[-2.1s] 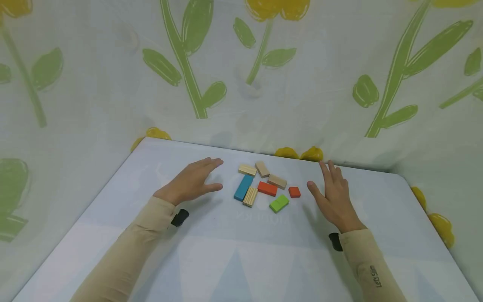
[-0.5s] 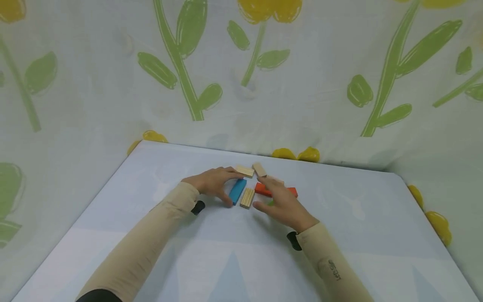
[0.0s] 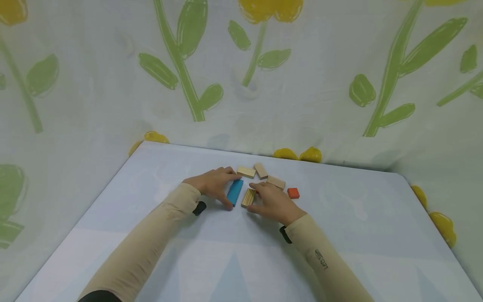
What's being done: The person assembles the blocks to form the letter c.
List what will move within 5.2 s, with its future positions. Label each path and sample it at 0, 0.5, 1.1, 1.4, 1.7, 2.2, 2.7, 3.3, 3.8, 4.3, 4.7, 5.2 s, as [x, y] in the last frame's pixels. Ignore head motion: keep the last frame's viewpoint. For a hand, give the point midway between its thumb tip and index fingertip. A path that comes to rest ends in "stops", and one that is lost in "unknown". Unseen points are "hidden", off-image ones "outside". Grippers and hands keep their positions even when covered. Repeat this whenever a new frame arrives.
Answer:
long blue block: [235, 192] [214, 189] [207, 189] stops
striped wooden block: [248, 197] [247, 198] [243, 200] [243, 200] [242, 200] [242, 201] [241, 201] [241, 202] [235, 185] [230, 167] [229, 160] [226, 151]
left hand: [236, 193] [217, 191] [207, 188] [203, 189] [203, 191] [203, 191] [204, 192] stops
right hand: [246, 198] [244, 201] [240, 202] [240, 202] [240, 204] [240, 203] [239, 204] [240, 205] [233, 188] [228, 170] [226, 161] [223, 154]

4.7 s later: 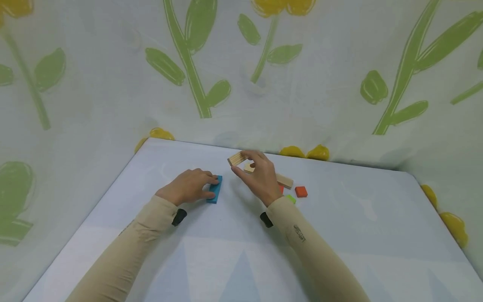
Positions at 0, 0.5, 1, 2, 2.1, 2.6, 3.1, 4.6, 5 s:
striped wooden block: [237, 159] [234, 149] [225, 164] [222, 169] [222, 169] [223, 170] [223, 170] [228, 168] [228, 168]
right hand: [234, 160] [231, 152] [221, 167] [223, 172] [223, 171] [225, 173] [224, 173] [240, 162] [246, 168]

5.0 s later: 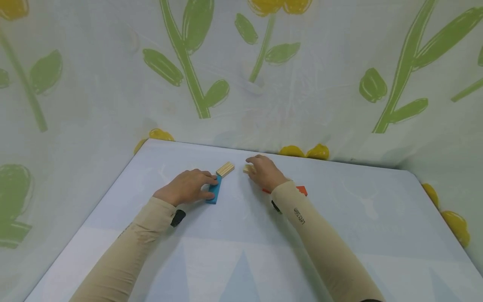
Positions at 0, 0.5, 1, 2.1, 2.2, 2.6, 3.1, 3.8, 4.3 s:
pale yellow wooden block: [248, 169] [249, 169] [250, 169] [251, 167] [251, 166] [250, 164] [250, 175] [244, 198] [239, 202]
left hand: [213, 191] [215, 182] [217, 178] stops
right hand: [246, 168] [248, 169] [248, 170] [250, 169] [250, 168] [248, 167] [245, 175] [236, 200] [232, 203]

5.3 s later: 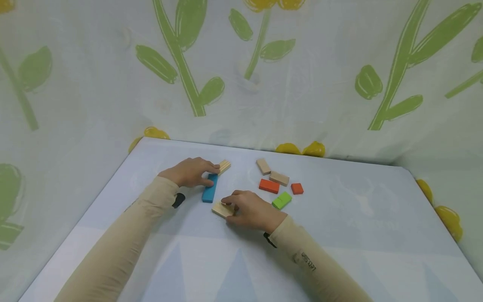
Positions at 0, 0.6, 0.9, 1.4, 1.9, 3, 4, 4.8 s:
right hand: [221, 213] [222, 215] [219, 217] [216, 218] [215, 217] [242, 178] [260, 163] [260, 165]

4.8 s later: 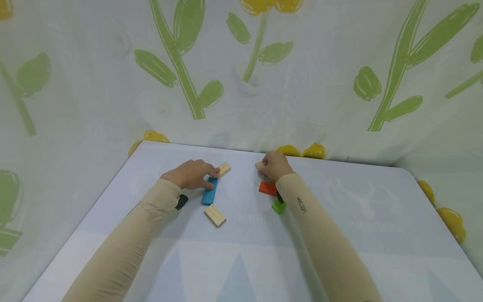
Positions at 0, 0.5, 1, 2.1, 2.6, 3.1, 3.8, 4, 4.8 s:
tan wooden block: [260, 166] [258, 167] [257, 168] [252, 167] [244, 163] [240, 164] stops
right hand: [260, 168] [257, 169] [257, 169] [250, 168] [242, 164] [238, 164] [237, 167] [236, 168] [240, 161]

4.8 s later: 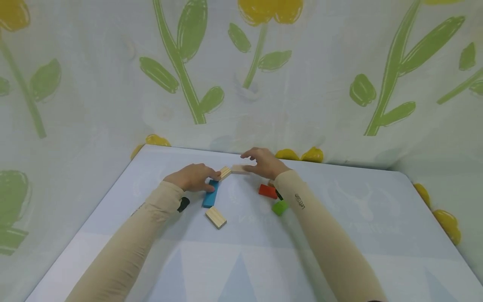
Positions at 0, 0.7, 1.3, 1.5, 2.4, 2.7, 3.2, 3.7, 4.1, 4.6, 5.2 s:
red rectangular block: [267, 191] [267, 191] [267, 191] [269, 192] [266, 193] [266, 194] [266, 193] [266, 187] [263, 186] [256, 189] [248, 199]
right hand: [240, 164] [257, 172] [265, 186] [266, 189] [263, 195] [262, 197] [262, 196] [262, 191] [260, 190] [253, 193] [244, 203]

